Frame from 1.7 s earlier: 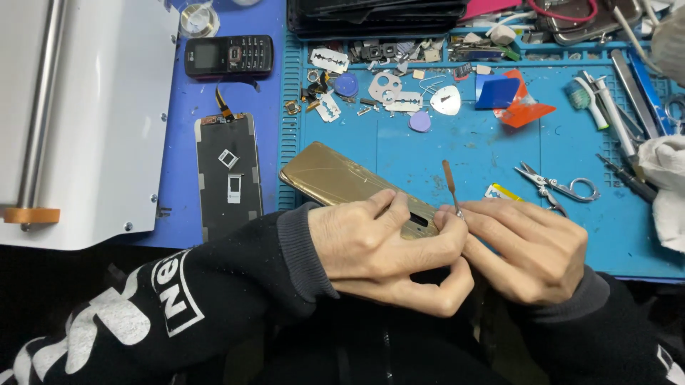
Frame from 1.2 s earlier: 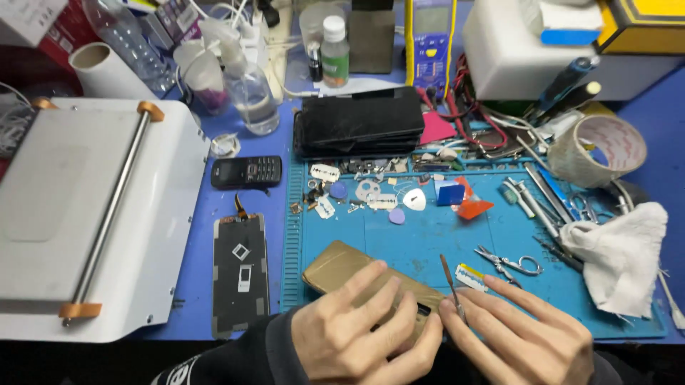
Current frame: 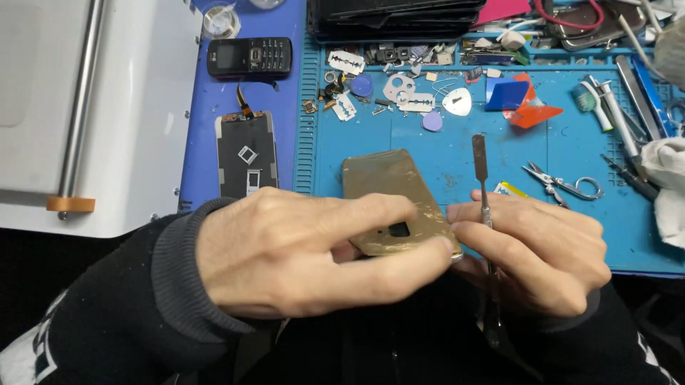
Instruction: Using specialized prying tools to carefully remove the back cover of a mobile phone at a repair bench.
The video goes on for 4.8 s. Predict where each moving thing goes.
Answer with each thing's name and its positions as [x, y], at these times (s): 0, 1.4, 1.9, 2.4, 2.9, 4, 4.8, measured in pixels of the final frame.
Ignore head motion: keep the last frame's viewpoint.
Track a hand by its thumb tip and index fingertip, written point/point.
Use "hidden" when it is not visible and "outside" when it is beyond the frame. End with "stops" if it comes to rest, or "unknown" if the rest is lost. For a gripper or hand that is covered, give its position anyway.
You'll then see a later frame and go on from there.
gold smartphone: [398, 203] [406, 178] [403, 177] [399, 179] [400, 169] [451, 221] [450, 217]
metal prying spatula: [489, 241] [523, 214] [601, 199] [554, 262] [585, 215] [551, 183] [552, 184]
left hand: [381, 251]/[444, 256] [369, 206]/[423, 204] [346, 185]/[388, 191] [349, 173]/[391, 193] [332, 192]/[426, 140] [434, 273]/[445, 159] [429, 266]/[439, 169]
right hand: [445, 251]/[458, 228] [485, 196]/[484, 173] [556, 200]/[576, 181] [499, 267]/[543, 235] [520, 194]/[496, 169] [475, 252]/[537, 159] [487, 258]/[558, 164]

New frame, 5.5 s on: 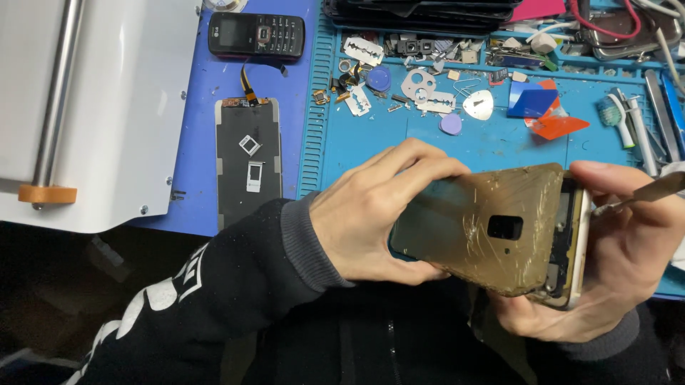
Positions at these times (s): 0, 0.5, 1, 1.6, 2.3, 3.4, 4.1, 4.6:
gold smartphone: [484, 232] [476, 250] [454, 257] [456, 260] [463, 251] [452, 266] [449, 269] [449, 255]
metal prying spatula: [605, 207] [597, 231] [605, 240] [629, 203] [615, 223] [592, 217] [582, 201] [628, 214]
left hand: [436, 258]/[463, 174] [428, 277]/[463, 192] [408, 246]/[461, 179] [465, 257]/[478, 266] [463, 238]/[494, 258] [441, 235]/[488, 239] [446, 222]/[487, 218] [446, 242]/[479, 245]
right hand: [503, 270]/[600, 173] [453, 349]/[598, 207] outside/[594, 207] [661, 179]/[632, 168] [566, 214]/[607, 201] [555, 192]/[561, 186] [548, 182]/[581, 183] [562, 196]/[613, 188]

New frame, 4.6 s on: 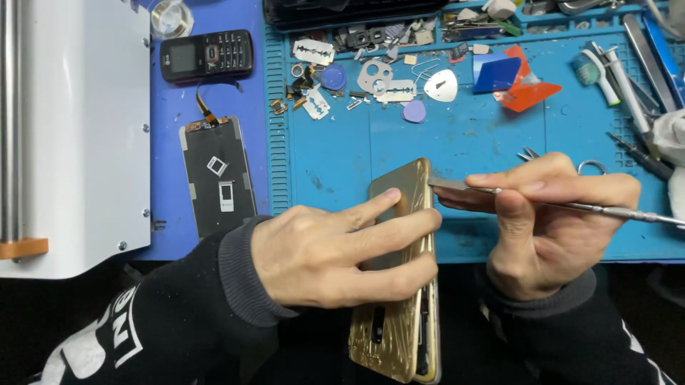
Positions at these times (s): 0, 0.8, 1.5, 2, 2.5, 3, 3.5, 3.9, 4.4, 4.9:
gold smartphone: [396, 269] [399, 266] [404, 268] [403, 266] [400, 266] [396, 270] [370, 261] [448, 249] [435, 222] [430, 199]
metal prying spatula: [567, 204] [566, 209] [556, 186] [580, 182] [575, 163] [569, 141] [641, 132] [491, 191] [522, 156] [530, 166]
left hand: [394, 255]/[423, 256] [403, 254]/[423, 258] [404, 247]/[428, 262] [402, 248]/[433, 249] [402, 258]/[432, 260] [398, 256]/[420, 250] [369, 269]/[393, 253] [444, 283]/[462, 283] [392, 251]/[438, 244] [447, 234]/[447, 190]
right hand: [502, 193]/[551, 178] [493, 199]/[543, 186] [492, 172]/[537, 160] [530, 176]/[572, 159] [498, 166]/[534, 149] [494, 148]/[528, 133] [568, 143]/[581, 123] [511, 185]/[439, 139] [494, 182]/[478, 146] [465, 206]/[486, 147]

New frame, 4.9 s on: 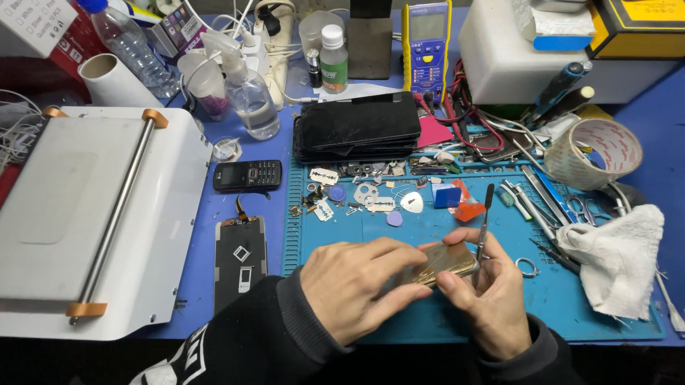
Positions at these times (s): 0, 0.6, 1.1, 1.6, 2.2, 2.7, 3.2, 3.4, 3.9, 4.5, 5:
gold smartphone: [412, 273] [394, 275] [391, 300] [401, 304] [393, 289] stops
metal prying spatula: [481, 251] [470, 271] [500, 316] [499, 326] [533, 338] [568, 351] [548, 364] [545, 379] [544, 365] [551, 317] [553, 320]
left hand: [422, 288]/[419, 260] [421, 278]/[422, 258] [422, 290]/[422, 290] [419, 297]/[427, 282] [419, 287]/[418, 288] [424, 291]/[416, 293] [422, 290]/[413, 293] [422, 289]/[413, 296] [416, 291]/[414, 297] [416, 293]/[414, 296] [417, 292]/[420, 292]
right hand: [440, 282]/[450, 239] [441, 293]/[447, 258] [466, 343]/[467, 303] [458, 353]/[478, 337] [598, 341]/[592, 327] [569, 359]/[586, 351] outside/[539, 346] [547, 378]/[499, 357] [513, 373]/[498, 349] [517, 314]/[541, 302] [517, 316]/[539, 307]

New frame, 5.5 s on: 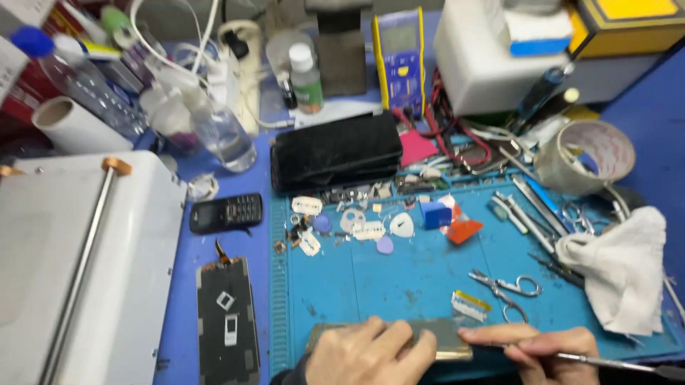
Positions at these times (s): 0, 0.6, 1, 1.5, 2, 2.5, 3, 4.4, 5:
gold smartphone: [391, 340] [386, 343] [389, 342] [389, 320] [384, 322] [384, 322] [386, 323] [392, 330] [389, 339]
metal prying spatula: [557, 356] [558, 368] [559, 377] [560, 331] outside outside [543, 368] [549, 365] [556, 368]
left hand: [409, 333]/[419, 337] [443, 356]/[473, 355] [448, 353]/[458, 344] [443, 347]/[443, 331] [432, 335]/[422, 344] [432, 335]/[424, 345] [434, 344]/[425, 351] [436, 348]/[425, 328] [436, 345]/[410, 343]
right hand: [517, 355]/[534, 341] [489, 369]/[489, 364] [501, 360]/[510, 359] [531, 330]/[552, 323] [539, 381]/[486, 370] outside/[487, 358] [495, 364]/[500, 345] [499, 361]/[503, 344] [492, 358]/[496, 348]

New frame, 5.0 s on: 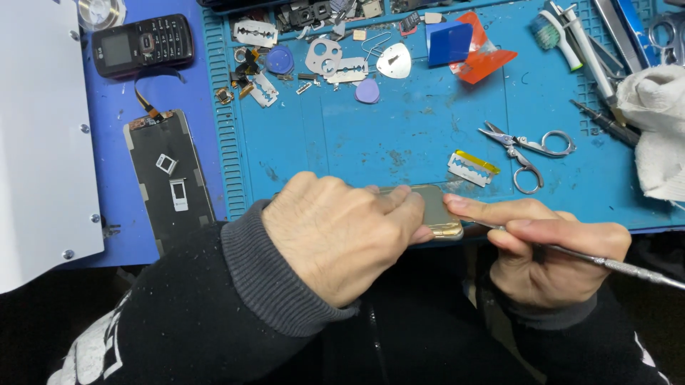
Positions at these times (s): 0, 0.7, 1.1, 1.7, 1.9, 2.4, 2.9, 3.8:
gold smartphone: [361, 214] [357, 214] [351, 212] [346, 208] [344, 207] [347, 197] [346, 202] [350, 204]
metal prying spatula: [578, 256] [569, 251] [569, 235] [571, 240] [559, 248] [558, 257] [543, 234] [555, 216]
left hand: [421, 223]/[388, 219] [418, 210]/[420, 183] [417, 208]/[406, 201] [409, 201]/[404, 198] [402, 196]/[398, 193] [410, 190]/[403, 178] [408, 197]/[400, 196] [415, 193]/[401, 197]
right hand: [493, 238]/[501, 226] [495, 235]/[506, 218] [502, 223]/[512, 217] [570, 230]/[498, 217] [513, 269]/[510, 236] [552, 245]/[486, 232] [514, 252]/[520, 219] [498, 205]/[535, 195]

